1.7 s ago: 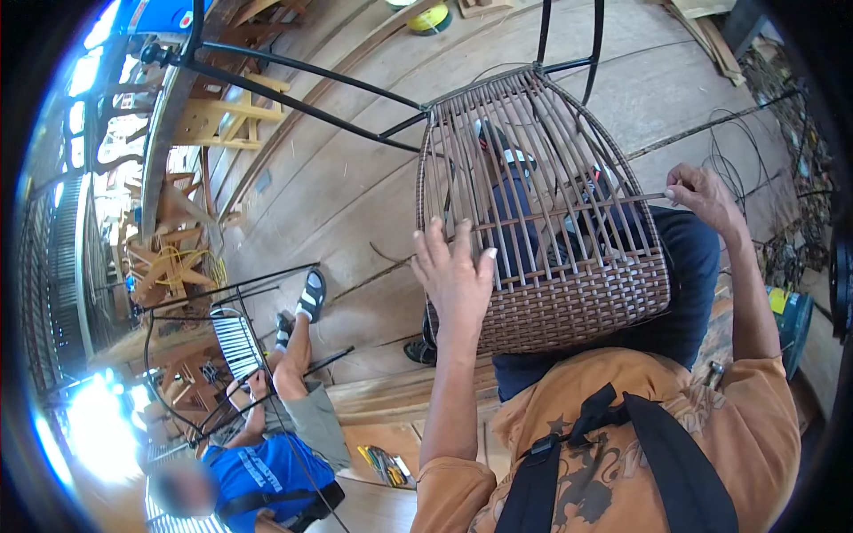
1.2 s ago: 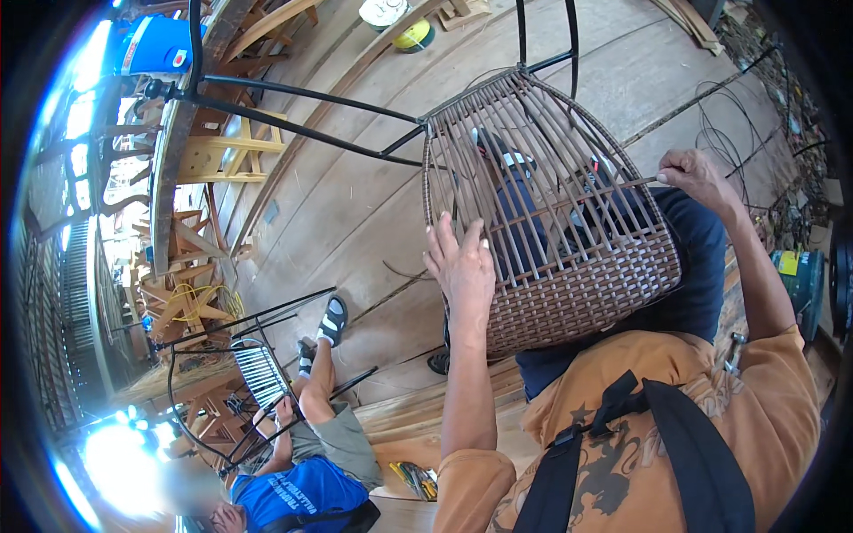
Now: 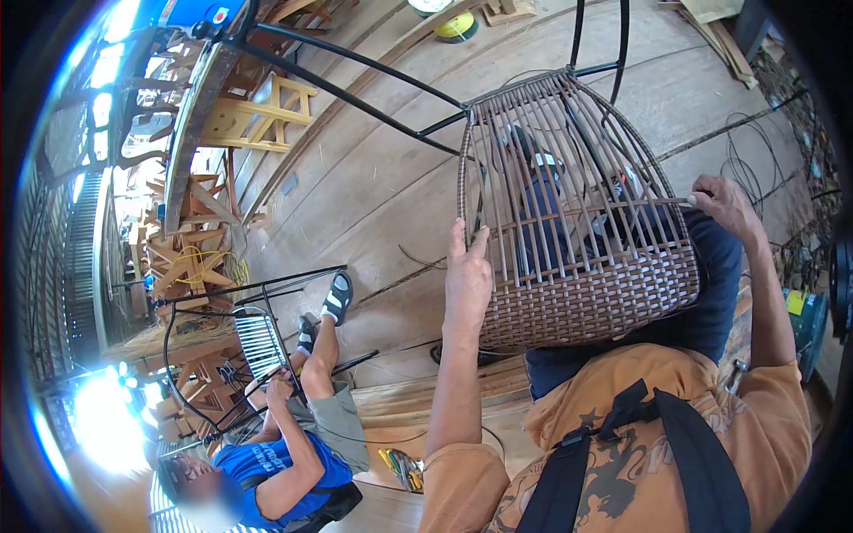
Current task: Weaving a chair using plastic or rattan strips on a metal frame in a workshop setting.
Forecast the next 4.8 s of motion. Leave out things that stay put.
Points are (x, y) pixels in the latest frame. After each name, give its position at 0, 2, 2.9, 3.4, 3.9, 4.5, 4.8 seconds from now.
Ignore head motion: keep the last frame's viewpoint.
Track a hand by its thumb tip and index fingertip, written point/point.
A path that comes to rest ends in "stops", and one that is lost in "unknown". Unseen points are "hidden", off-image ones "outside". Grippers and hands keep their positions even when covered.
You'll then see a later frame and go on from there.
long brown weaving strip: (580, 213) (445, 268) (564, 190) (573, 192) (565, 193) (578, 195) (640, 183)
left hand: (477, 258)/(481, 231) (303, 257)/(297, 266) (353, 208)/(346, 207) (386, 204)/(384, 204) (459, 205)/(443, 200) (461, 203)/(448, 207) (194, 221)/(189, 216)
right hand: (693, 198)/(701, 196) (731, 64)/(728, 74) (702, 197)/(706, 183) (739, 182)/(741, 178) (772, 185)/(773, 184) (798, 190)/(799, 188) (825, 191)/(826, 194)

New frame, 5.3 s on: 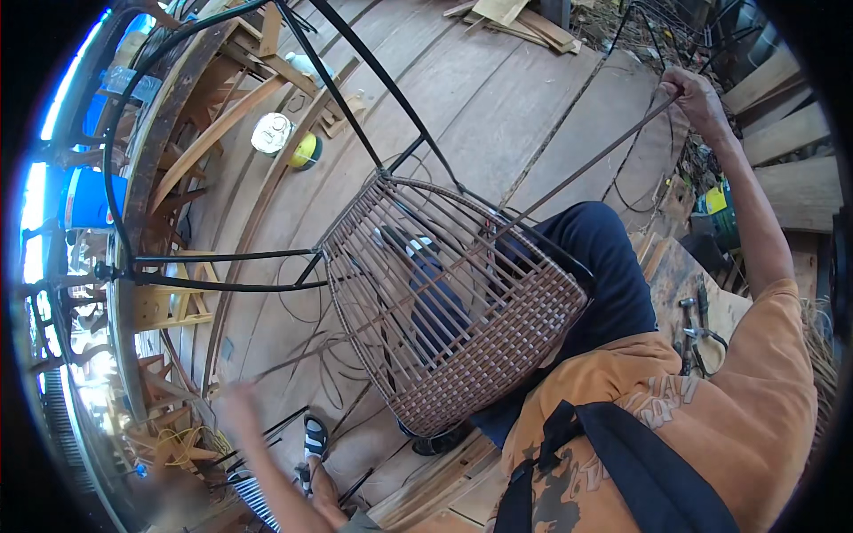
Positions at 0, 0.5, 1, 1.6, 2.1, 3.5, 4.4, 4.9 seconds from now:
black metal chair frame with partly woven brown panel: (433, 293) (433, 293) (433, 293) (433, 293) (433, 293) (433, 293) (405, 300) (403, 323)
long brown weaving strip: (446, 266) (436, 280) (421, 282) (427, 301) (408, 341) (445, 275) (508, 199) (429, 220)
left hand: (248, 392)/(243, 397) (333, 349)/(324, 354) (340, 336)/(328, 332) (258, 359)/(261, 360) (195, 431)/(204, 427) (321, 385)/(321, 388) (339, 409)/(332, 408) (512, 261)/(504, 261)
right hand: (668, 84)/(671, 81) (659, 94)/(661, 90) (645, 104)/(650, 104) (552, 161)/(552, 161) (609, 111)/(613, 109) (583, 187)/(582, 184) (620, 113)/(583, 127) (576, 204)/(532, 206)

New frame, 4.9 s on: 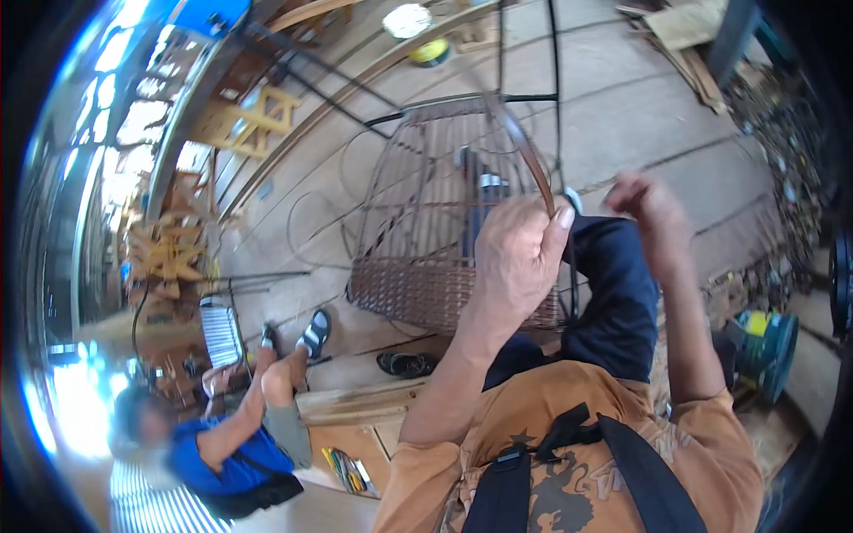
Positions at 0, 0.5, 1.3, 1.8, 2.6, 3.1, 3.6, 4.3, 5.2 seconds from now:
black metal chair frame with partly woven brown panel: (446, 213) (428, 229) (405, 248) (405, 242) (432, 219) (409, 239) (402, 247) (408, 239) (431, 205)
long brown weaving strip: (520, 140) (405, 213) (431, 213) (417, 198) (490, 217) (456, 217) (438, 218) (447, 214) (504, 181)
left hand: (573, 216)/(565, 215) (376, 262)/(358, 259) (360, 251)/(369, 265) (348, 236)/(357, 245) (329, 228)/(333, 241) (333, 227)/(339, 240) (328, 225)/(337, 235) (332, 224)/(340, 232) (512, 307)/(502, 281)
right hand: (653, 205)/(614, 187) (580, 223)/(576, 238) (580, 236)/(610, 242) (556, 246)/(582, 253) (530, 276)/(530, 275) (516, 272)/(542, 276) (521, 263)/(550, 272) (525, 265)/(551, 275) (519, 284)/(514, 297)

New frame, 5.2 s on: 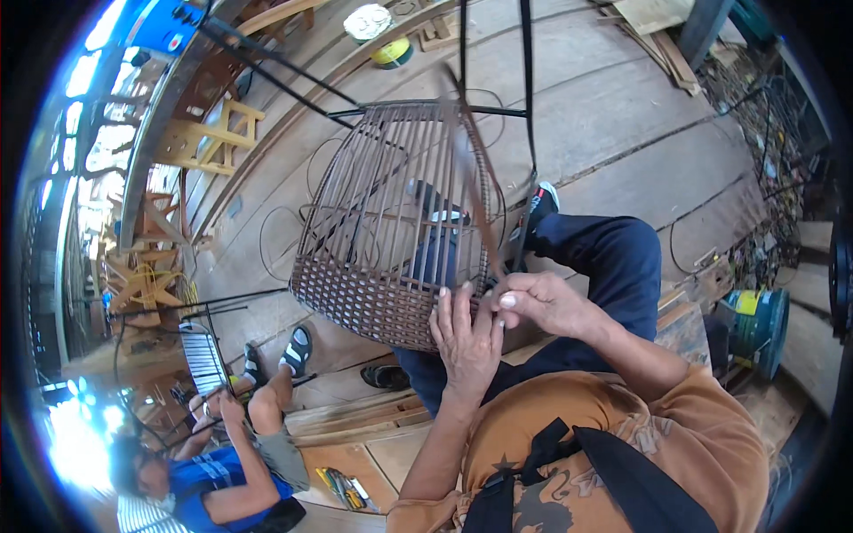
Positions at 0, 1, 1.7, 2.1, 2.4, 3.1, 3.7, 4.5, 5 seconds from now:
black metal chair frame with partly woven brown panel: (400, 220) (410, 212) (380, 176) (375, 168) (367, 177) (352, 203) (366, 181) (382, 158) (384, 160)
long brown weaving strip: (477, 187) (558, 107) (258, 184) (226, 195) (270, 171) (353, 164) (279, 162) (214, 174) (209, 153)
left hand: (496, 318)/(483, 293) (498, 293)/(492, 283) (362, 252)/(363, 241) (333, 239)/(340, 233) (349, 248)/(357, 239) (281, 303)/(274, 279) (351, 282)/(346, 251) (364, 277)/(354, 255) (346, 248)/(342, 246)
right hand: (501, 297)/(497, 310) (520, 248)/(512, 238) (476, 252)/(493, 251) (367, 255)/(365, 243) (362, 265)/(366, 249) (379, 250)/(380, 256) (347, 249)/(349, 262) (293, 254)/(294, 250) (270, 213)/(277, 216)

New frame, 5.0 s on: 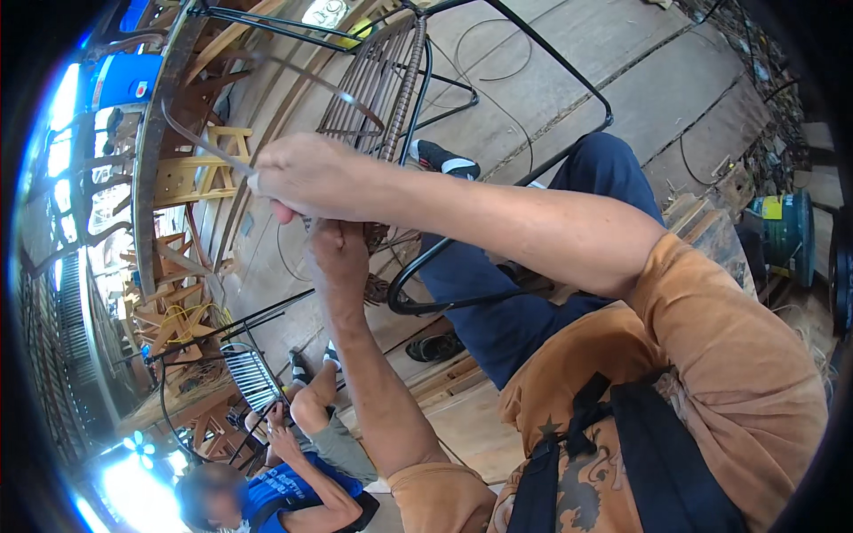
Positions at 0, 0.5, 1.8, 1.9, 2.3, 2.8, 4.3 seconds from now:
black metal chair frame with partly woven brown panel: (376, 113) (364, 135) (382, 150) (384, 151) (426, 167) (447, 168) (483, 158)
long brown weaving strip: (200, 144) (237, 209) (315, 137) (344, 127) (410, 139) (410, 150) (497, 126)
left hand: (357, 206)/(353, 207) (341, 200)/(353, 206) (404, 189)/(413, 210) (422, 198)/(431, 217) (358, 203)/(357, 193) (316, 165)/(329, 182) (419, 280)/(419, 282)
right hand: (270, 183)/(279, 187) (407, 220)/(379, 209) (426, 203)/(432, 215) (443, 210)/(447, 219) (486, 215)/(500, 226) (513, 221)/(512, 225) (608, 133)/(603, 136)

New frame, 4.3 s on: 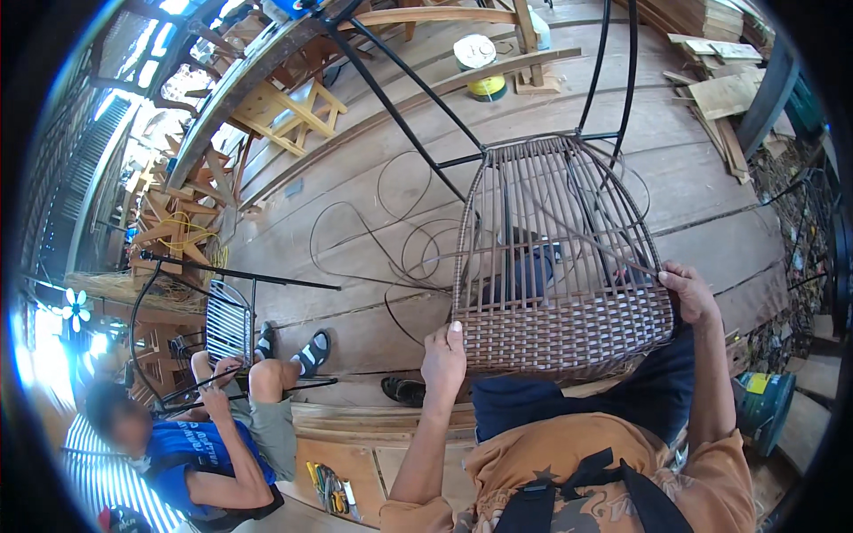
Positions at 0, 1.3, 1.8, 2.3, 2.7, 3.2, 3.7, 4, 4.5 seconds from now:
black metal chair frame with partly woven brown panel: (557, 253) (542, 254) (542, 254) (551, 261) (546, 265) (563, 253) (547, 260) (549, 272) (552, 270)
long brown weaving strip: (580, 233) (565, 246) (653, 221) (620, 224) (562, 253) (441, 258) (527, 258) (536, 268) (540, 300)
left hand: (455, 327)/(448, 329) (426, 240)/(422, 254) (595, 274)/(588, 253) (643, 250)/(640, 285) (673, 274)/(671, 292) (538, 277)/(528, 258) (458, 273)/(445, 290) (400, 281)/(397, 286) (296, 280)/(290, 274)
right hand: (660, 275)/(654, 276) (774, 217)/(767, 211) (686, 220)/(675, 192) (653, 297)/(671, 274) (678, 311)/(690, 293) (681, 293)/(698, 274) (684, 280)/(687, 277) (691, 288)/(693, 279) (665, 294)/(664, 283)

